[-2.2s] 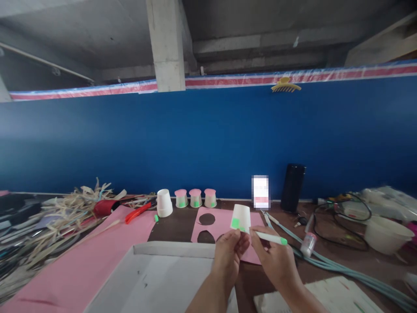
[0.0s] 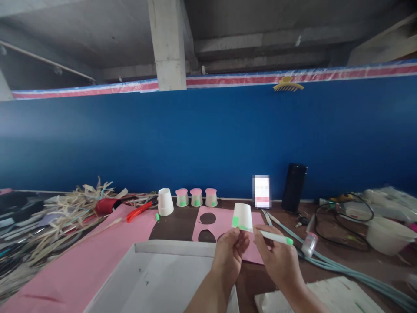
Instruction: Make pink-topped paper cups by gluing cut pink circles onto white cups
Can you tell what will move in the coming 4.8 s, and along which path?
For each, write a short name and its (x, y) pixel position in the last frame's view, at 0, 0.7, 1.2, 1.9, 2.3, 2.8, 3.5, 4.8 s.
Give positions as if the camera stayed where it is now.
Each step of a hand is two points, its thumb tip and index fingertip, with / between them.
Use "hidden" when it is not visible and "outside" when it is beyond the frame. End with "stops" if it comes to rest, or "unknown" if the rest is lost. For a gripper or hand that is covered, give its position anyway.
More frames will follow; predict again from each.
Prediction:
white paper cup with green markings: (242, 217) (243, 217) (242, 216) (242, 217) (243, 216) (232, 212) (232, 211) (236, 214)
white marker with green end: (272, 237) (273, 236) (274, 236) (274, 237) (279, 239) (278, 240) (275, 242) (308, 223)
left hand: (238, 229)/(241, 231) (238, 229)/(240, 231) (237, 229)/(239, 230) (237, 229)/(239, 230) (237, 229)/(239, 230) (230, 226)/(232, 224) (231, 225)/(233, 224) (235, 228)/(234, 228)
right hand: (257, 231)/(254, 228) (258, 232)/(254, 229) (258, 231)/(255, 229) (258, 231)/(255, 229) (259, 231)/(256, 227) (261, 233)/(257, 227) (258, 234)/(255, 228) (295, 215)/(294, 227)

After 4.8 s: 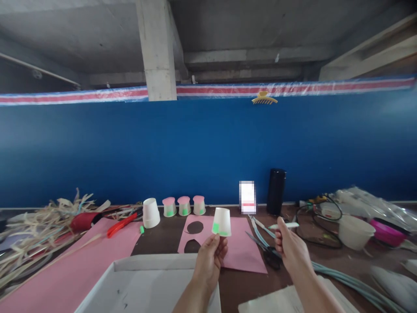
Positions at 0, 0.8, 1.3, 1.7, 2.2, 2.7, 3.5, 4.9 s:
white marker with green end: (285, 226) (280, 237) (279, 237) (278, 236) (263, 243) stops
right hand: (276, 219)/(276, 230) (271, 232)/(278, 246) (271, 231)/(279, 244) (271, 232)/(279, 244) (317, 223)/(304, 224) (292, 221)/(284, 223) (234, 237)/(233, 240) (236, 237)/(238, 241)

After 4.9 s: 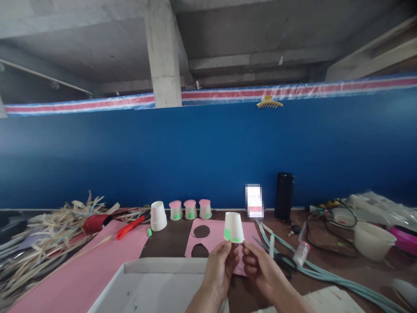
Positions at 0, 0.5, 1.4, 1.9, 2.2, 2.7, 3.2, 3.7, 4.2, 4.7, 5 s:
white paper cup with green markings: (234, 227) (234, 228) (228, 233) (223, 234) (226, 236) (227, 236) (227, 236) (226, 235) (229, 236) (231, 238) (233, 238)
white marker with green end: (272, 248) (272, 248) (272, 248) (272, 248) (272, 248) (271, 245) (271, 246) (271, 228) (261, 238) stops
left hand: (232, 243)/(233, 243) (233, 243)/(234, 245) (216, 235)/(227, 239) (215, 235)/(218, 240) (217, 236)/(219, 240) (217, 235)/(222, 240) (219, 235)/(221, 241) (219, 235)/(222, 237) (220, 237)/(225, 244) (222, 239)/(225, 243) (223, 239)/(225, 243)
right hand: (244, 242)/(246, 247) (244, 241)/(247, 248) (240, 247)/(244, 251) (254, 236)/(254, 241) (272, 236)/(278, 231) (269, 244)/(275, 240) (270, 246)/(274, 240) (266, 228)/(265, 229) (252, 240)/(249, 232) (251, 240)/(247, 233) (249, 241)/(245, 234)

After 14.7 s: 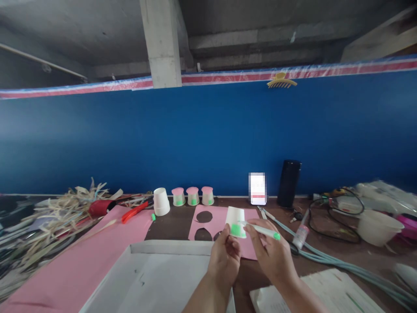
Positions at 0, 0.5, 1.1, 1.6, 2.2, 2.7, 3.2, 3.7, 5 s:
white paper cup with green markings: (236, 222) (236, 223) (238, 223) (238, 223) (238, 224) (237, 223) (236, 223) (237, 224) (244, 225)
white marker with green end: (261, 229) (270, 229) (267, 228) (265, 227) (265, 226) (266, 226) (267, 227) (289, 220) (284, 219)
left hand: (227, 227)/(226, 227) (227, 226)/(227, 227) (228, 227)/(228, 228) (229, 227)/(228, 228) (228, 226)/(227, 228) (228, 226)/(227, 229) (228, 226)/(226, 230) (226, 225)/(226, 228) (242, 233)/(239, 236)
right hand: (251, 229)/(247, 225) (257, 226)/(253, 218) (254, 226)/(250, 221) (254, 225)/(250, 220) (254, 225)/(251, 220) (255, 225)/(251, 220) (256, 225)/(251, 220) (278, 214)/(278, 204) (275, 212)/(272, 206)

